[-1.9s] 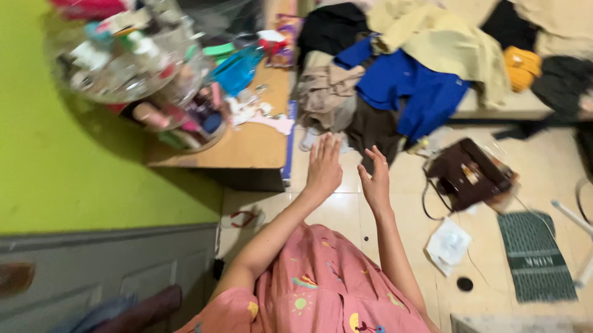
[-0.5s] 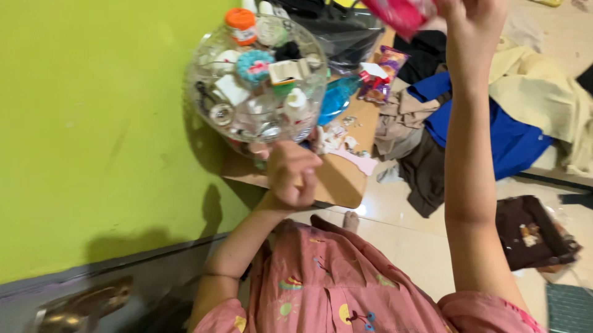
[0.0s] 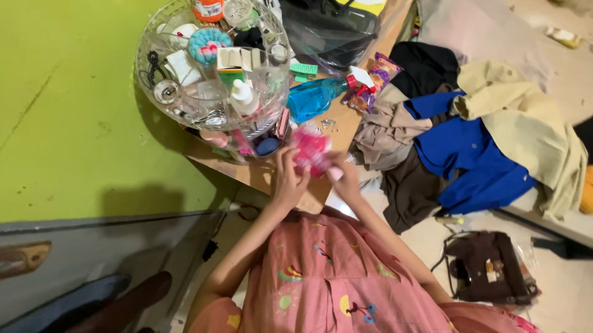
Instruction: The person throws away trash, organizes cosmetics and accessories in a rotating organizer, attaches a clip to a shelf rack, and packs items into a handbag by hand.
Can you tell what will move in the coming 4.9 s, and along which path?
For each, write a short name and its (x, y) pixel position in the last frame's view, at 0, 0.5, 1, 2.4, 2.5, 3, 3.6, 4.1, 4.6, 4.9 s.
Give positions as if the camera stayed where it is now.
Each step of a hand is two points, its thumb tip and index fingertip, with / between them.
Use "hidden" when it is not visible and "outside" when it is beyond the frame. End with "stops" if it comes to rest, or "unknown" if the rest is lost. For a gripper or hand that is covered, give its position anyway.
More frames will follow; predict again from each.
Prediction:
pink plastic packet: (311, 151) (293, 170) (295, 174) (344, 198) stops
crumpled white tissue: (301, 132) (301, 132) (289, 138) outside outside outside hidden hidden hidden hidden
left hand: (307, 167)/(297, 149) (295, 178)/(292, 184) (292, 181)/(289, 181) outside outside outside outside (402, 328)/(408, 326) (334, 187)/(338, 183) (365, 154)/(369, 150)
right hand: (327, 170)/(327, 164) (318, 148)/(320, 137) (294, 150)/(296, 136) outside outside outside outside outside (385, 146)/(384, 138) (390, 128)/(386, 122)

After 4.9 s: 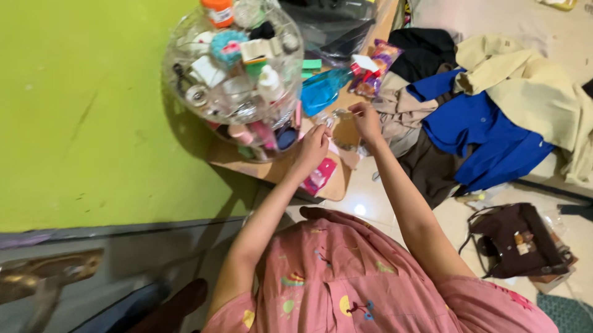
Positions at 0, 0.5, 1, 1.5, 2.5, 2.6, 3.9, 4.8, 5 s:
small clear pin box: (341, 115) (344, 115) (353, 104) (352, 101) (346, 102) (347, 102) (354, 114) (362, 111) (361, 111)
left hand: (326, 137)/(329, 133) (333, 123)/(332, 119) (331, 121)/(332, 118) (357, 114)/(350, 97) (339, 106)/(346, 87) (339, 107)/(348, 87) (339, 107)/(363, 106) (346, 104)/(371, 105) (347, 104)/(371, 106)
right hand: (355, 113)/(350, 108) (344, 117)/(348, 115) (359, 105)/(360, 103) (371, 87)/(373, 85) (370, 104)/(369, 87) (368, 108)/(365, 91) (375, 108)/(369, 94) (375, 91)/(375, 87) (380, 98)/(377, 91)

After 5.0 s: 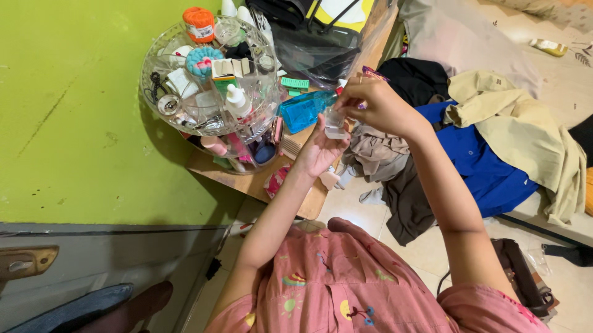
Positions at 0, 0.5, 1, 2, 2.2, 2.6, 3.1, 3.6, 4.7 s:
small clear pin box: (335, 124) (336, 129) (335, 132) (291, 137) (290, 137) (292, 138) (294, 128) (300, 126) (291, 140)
left hand: (317, 116)/(341, 119) (319, 118)/(339, 119) (324, 126)/(341, 124) (288, 123)/(293, 125) (286, 125)/(292, 126) (290, 125)/(294, 126) (283, 103)/(305, 118) (291, 103)/(314, 119) (283, 118)/(302, 135)
right hand: (343, 111)/(340, 103) (341, 120)/(337, 114) (341, 120)/(330, 116) (254, 94)/(263, 78) (247, 93)/(260, 80) (249, 87)/(259, 79) (296, 116)/(293, 110) (302, 111)/(295, 104) (253, 106)/(246, 111)

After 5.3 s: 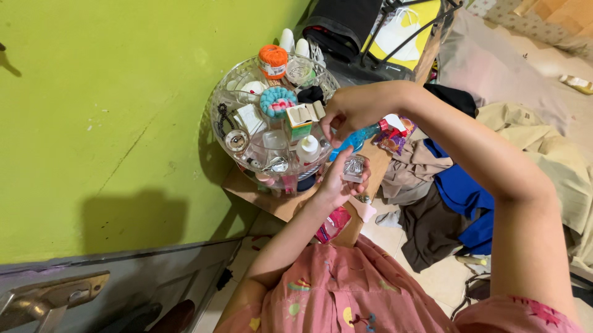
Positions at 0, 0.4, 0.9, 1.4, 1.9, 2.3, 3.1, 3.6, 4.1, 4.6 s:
small clear pin box: (353, 167) (355, 163) (374, 166) (382, 170) (384, 166) (384, 169) (392, 171) (391, 174) (391, 171) (395, 170)
left hand: (348, 148)/(365, 165) (348, 140)/(368, 160) (369, 142)/(387, 164) (381, 139)/(401, 163) (380, 141)/(399, 162) (378, 151)/(401, 161) (384, 155)/(411, 156) (385, 163)/(410, 161) (386, 163)/(401, 159) (383, 152)/(407, 151)
right hand: (337, 146)/(332, 144) (375, 149)/(372, 145) (395, 157)/(389, 144) (400, 165)/(393, 155) (401, 169)/(394, 157) (407, 179)/(394, 165) (410, 172)/(415, 162) (407, 176)/(406, 165) (391, 199)/(403, 175) (394, 180)/(409, 157)

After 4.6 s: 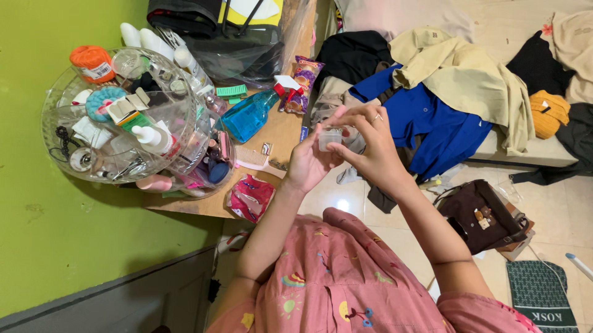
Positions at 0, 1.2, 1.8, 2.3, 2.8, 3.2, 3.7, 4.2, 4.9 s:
small clear pin box: (330, 140) (337, 136) (328, 135) (233, 98) hidden hidden hidden hidden hidden
small green and white carton: (128, 111) (128, 111) (128, 111) (128, 111) (109, 122) (74, 120) (68, 107) (91, 99) (91, 139)
small clear case with red and white clip: (266, 148) (266, 148) (266, 148) (266, 148) (266, 148) (266, 148) (266, 148) (256, 138) (237, 97)
left hand: (315, 124)/(339, 114) (317, 130)/(331, 126) (324, 142)/(318, 138) (187, 173)/(168, 160) (105, 136)/(92, 122) (99, 129)/(75, 92) (89, 119)/(71, 107) (103, 110)/(92, 102) (71, 148)/(70, 129)
right hand: (330, 151)/(336, 124) (340, 138)/(343, 121) (332, 139)/(330, 125) (247, 104)/(239, 86) (159, 109)/(159, 100) (137, 111)/(83, 91) (234, 138)/(228, 132) (250, 147)/(248, 135) (233, 112)/(221, 94)

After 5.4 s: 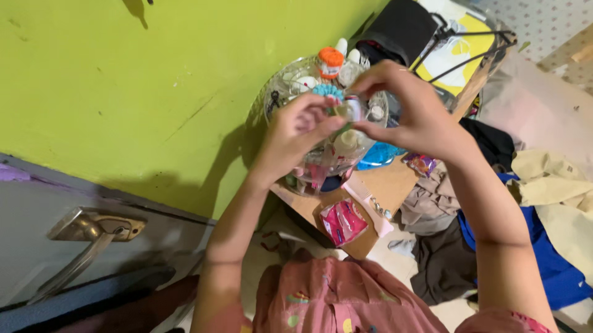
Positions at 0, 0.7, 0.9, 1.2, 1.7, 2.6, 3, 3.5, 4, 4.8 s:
small green and white carton: (352, 113) (371, 109) stops
small clear case with red and white clip: (348, 110) (297, 102) (291, 96) (296, 99) (306, 105) (305, 109) (301, 115) (326, 123) (343, 128) (335, 112)
left hand: (334, 123)/(330, 112) (305, 102)/(303, 99) (301, 96)/(293, 84) (301, 100)/(292, 84) (307, 104)/(305, 89) (307, 108)/(303, 95) (301, 114)/(297, 100) (321, 121)/(317, 101) (346, 115)/(332, 113) (369, 240)/(372, 198)
right hand: (355, 126)/(359, 84) (368, 124)/(377, 114) (351, 108)/(357, 90) (329, 118)/(326, 110) (336, 121)/(336, 117) (341, 116)/(332, 109) (339, 125)/(334, 118) (362, 85)/(366, 77) (444, 104)/(453, 104) (389, 201)/(391, 198)

